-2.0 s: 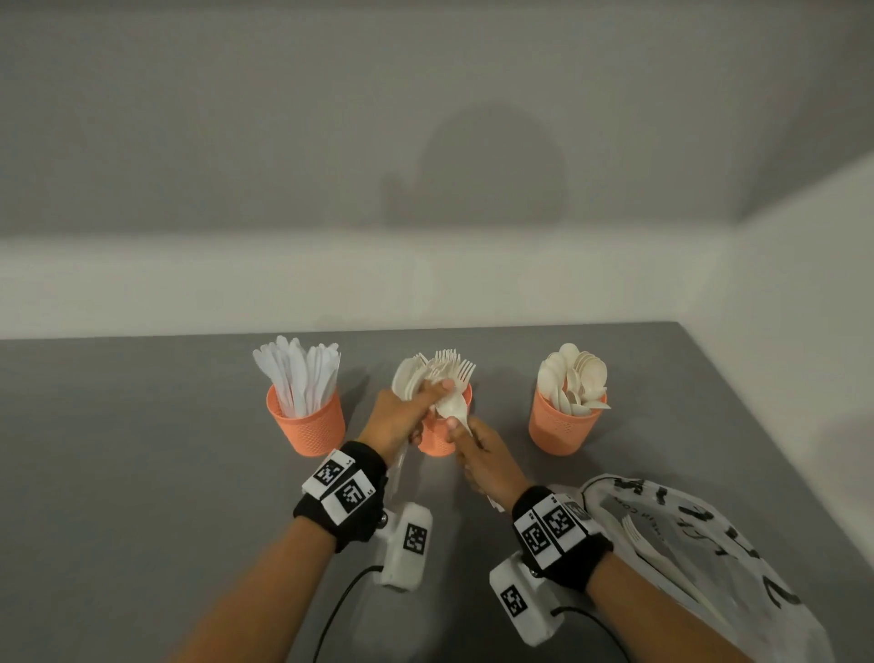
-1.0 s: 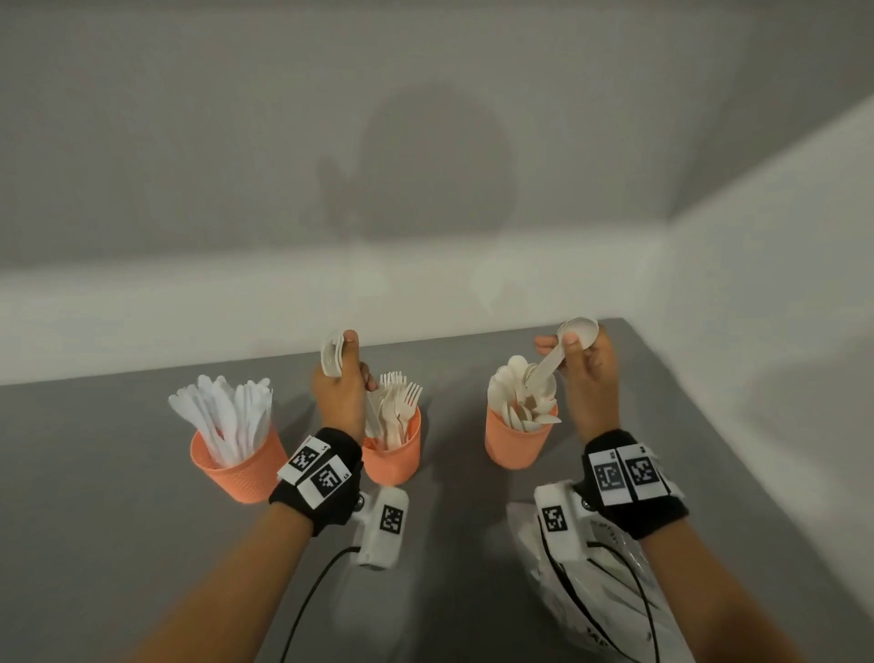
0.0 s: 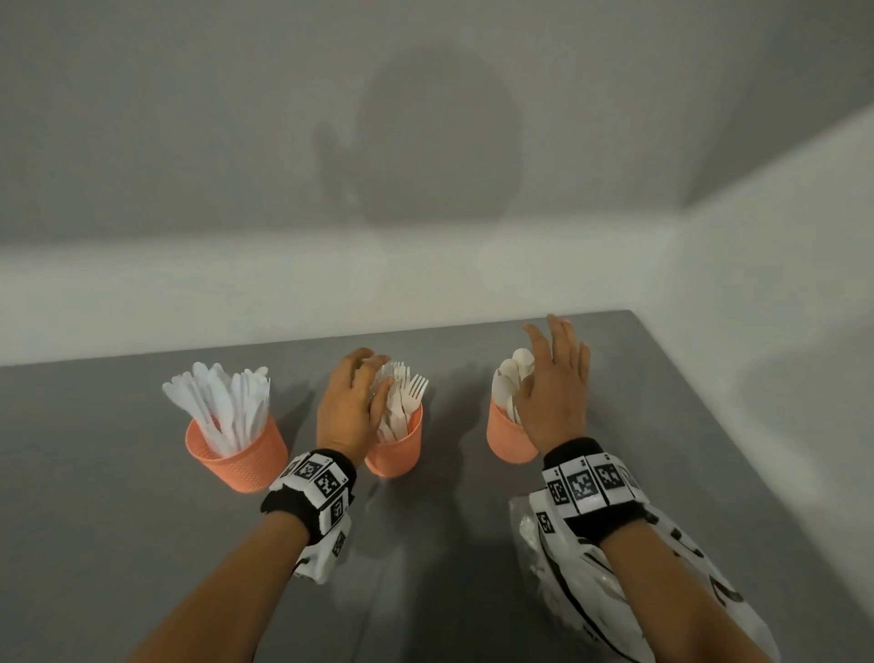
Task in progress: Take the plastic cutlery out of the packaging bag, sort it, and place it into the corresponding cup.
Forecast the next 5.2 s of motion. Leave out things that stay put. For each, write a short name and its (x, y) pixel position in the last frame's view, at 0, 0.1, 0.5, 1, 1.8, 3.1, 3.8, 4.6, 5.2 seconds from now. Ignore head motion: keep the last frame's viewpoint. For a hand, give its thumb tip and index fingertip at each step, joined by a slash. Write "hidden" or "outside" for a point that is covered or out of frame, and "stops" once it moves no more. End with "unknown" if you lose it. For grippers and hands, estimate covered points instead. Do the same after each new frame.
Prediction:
clear plastic bag with black lettering: (615, 588) (615, 588) (615, 588) (615, 588) (662, 645) (631, 606) stops
bunch of white plastic cutlery: hidden hidden hidden hidden hidden (587, 483) (413, 420) (381, 453) (389, 446)
left hand: (389, 380)/(387, 365) (390, 379)/(390, 371) (408, 395)/(390, 362) (545, 476)/(552, 471) (539, 545)/(563, 520) (502, 471)/(520, 475) (373, 448)/(428, 486) (393, 415)/(407, 432) (381, 420)/(370, 440)
right hand: (532, 372)/(530, 323) (524, 369)/(530, 328) (498, 380)/(531, 351) (605, 486)/(620, 514) (573, 572)/(572, 523) (548, 477)/(555, 475) (379, 409)/(388, 405) (356, 488)/(355, 482) (365, 443)/(366, 452)

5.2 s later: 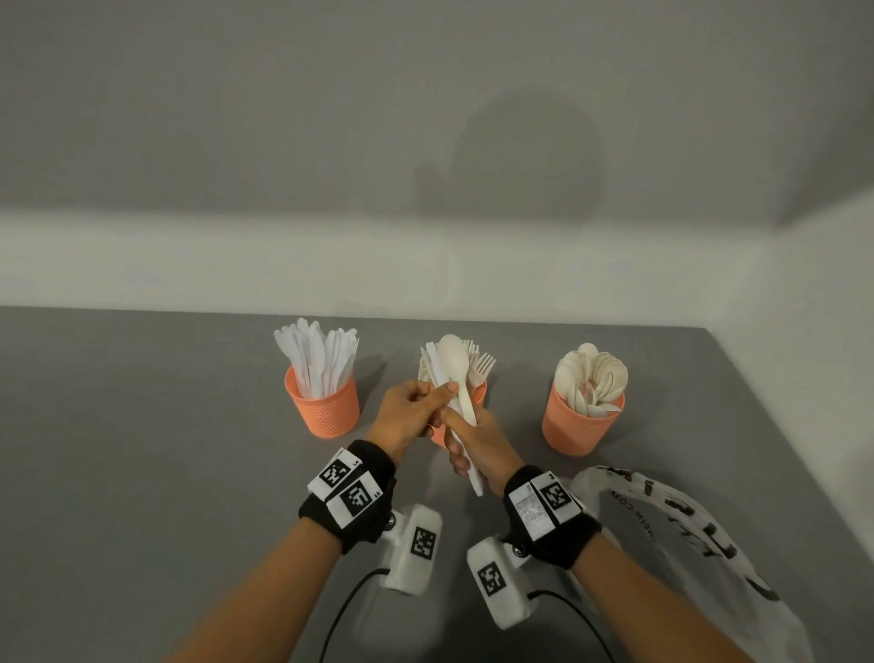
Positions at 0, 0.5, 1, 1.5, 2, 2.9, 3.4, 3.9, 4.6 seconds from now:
bunch of white plastic cutlery: (457, 407) (452, 408) (465, 404) (448, 400) (442, 404) (445, 398) (436, 401) (432, 408) (414, 390)
small bunch of white plastic knives: (444, 403) (443, 422) (383, 406) (269, 307) (315, 354) hidden hidden hidden hidden
white plastic spoon: (463, 399) (460, 397) (466, 402) (451, 395) (451, 400) (467, 390) (477, 395) (464, 395) (484, 418)
left hand: (453, 383)/(441, 398) (437, 382)/(447, 402) (377, 366)/(388, 374) (277, 279)/(280, 320) (310, 322)/(314, 328) (370, 335)/(368, 321) (415, 359)/(433, 369) (455, 369)/(461, 384) (453, 355)/(449, 374)
right hand: (437, 401)/(436, 410) (445, 393)/(429, 410) (450, 401)/(438, 408) (430, 391)/(422, 394) (434, 401)/(417, 415) (443, 382)/(418, 393) (446, 395)/(425, 408) (452, 385)/(438, 397) (471, 381)/(436, 412)

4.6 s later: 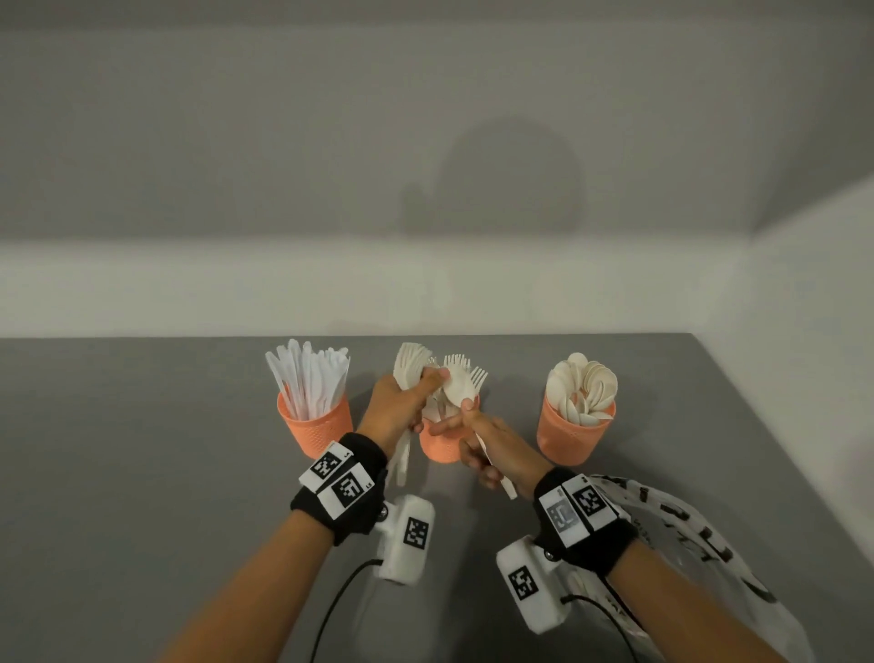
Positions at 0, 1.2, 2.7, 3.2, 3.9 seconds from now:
clear plastic bag with black lettering: (696, 567) (696, 567) (696, 567) (649, 582) (644, 585)
bunch of white plastic cutlery: (407, 407) (470, 366) hidden hidden hidden
white plastic spoon: (478, 432) (609, 372) hidden hidden hidden
left hand: (444, 371)/(441, 390) (475, 367)/(476, 348) (594, 437)/(595, 432) (591, 528)/(592, 507) (578, 529)/(585, 494)
right hand: (464, 396)/(429, 428) (620, 368)/(605, 350) (625, 478)/(622, 496) (629, 606)/(631, 585) (642, 577)/(628, 561)

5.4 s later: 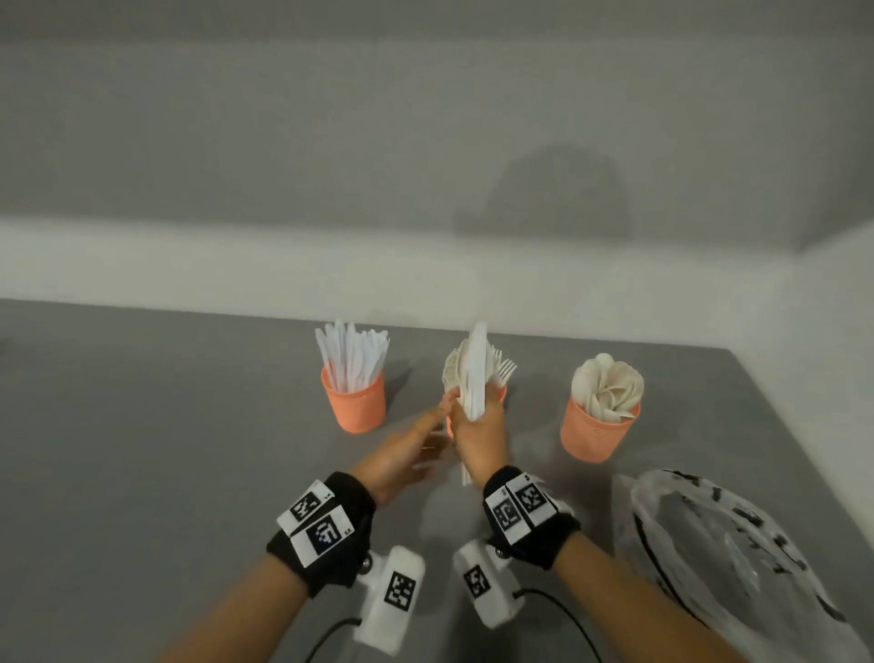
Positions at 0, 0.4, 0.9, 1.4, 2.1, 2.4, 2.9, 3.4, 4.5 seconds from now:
bunch of white plastic cutlery: (474, 390) (424, 396) (444, 402) (455, 399) (462, 395) (453, 395) (457, 396) (445, 386) (480, 390)
small bunch of white plastic knives: (475, 376) (420, 396) (437, 405) (448, 405) (385, 361) (327, 314) hidden hidden hidden
few cream plastic spoons: hidden hidden hidden hidden (457, 397) (448, 397) (454, 396) (454, 390) (493, 418)
left hand: (452, 398)/(462, 425) (450, 370)/(454, 385) (444, 350)/(458, 374) (440, 370)/(443, 379) (364, 331)/(358, 328) (325, 301)/(299, 258) (344, 369)/(342, 339) (436, 370)/(438, 382) (491, 364)/(487, 372)
right hand: (447, 398)/(449, 389) (415, 431)/(416, 401) (430, 384)/(424, 395) (448, 385)/(435, 397) (444, 389)/(439, 406) (439, 389)/(430, 405) (464, 380)/(435, 397) (443, 389)/(447, 392) (477, 377)/(467, 389)

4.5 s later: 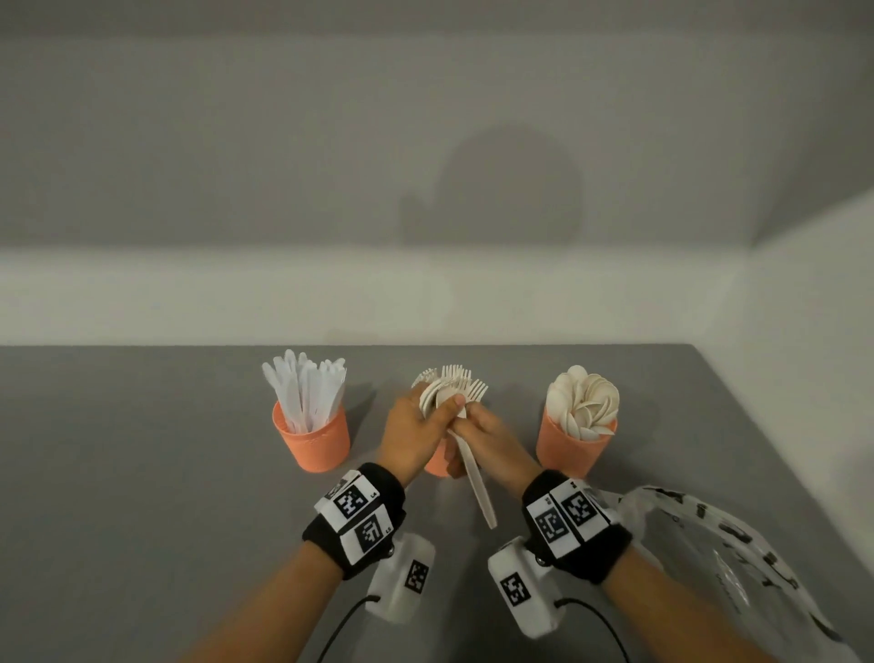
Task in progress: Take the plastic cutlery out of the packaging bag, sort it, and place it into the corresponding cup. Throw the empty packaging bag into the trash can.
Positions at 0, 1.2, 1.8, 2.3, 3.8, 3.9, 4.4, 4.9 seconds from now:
bunch of white plastic cutlery: (451, 424) (459, 370) (467, 384) hidden hidden hidden hidden hidden
few cream plastic spoons: (467, 454) (623, 351) (606, 383) (598, 389) hidden hidden hidden hidden
left hand: (461, 394)/(457, 401) (460, 339)/(464, 340) (469, 366)/(472, 356) (475, 375)/(465, 385) (487, 391)/(451, 354) (475, 392)/(443, 361) (477, 382)/(446, 344) outside
right hand: (446, 410)/(436, 424) (636, 331)/(633, 327) (619, 371)/(609, 364) (599, 382)/(595, 379) (539, 396)/(571, 355) (539, 405)/(567, 360) (556, 386)/(603, 336) (683, 600)/(768, 499)

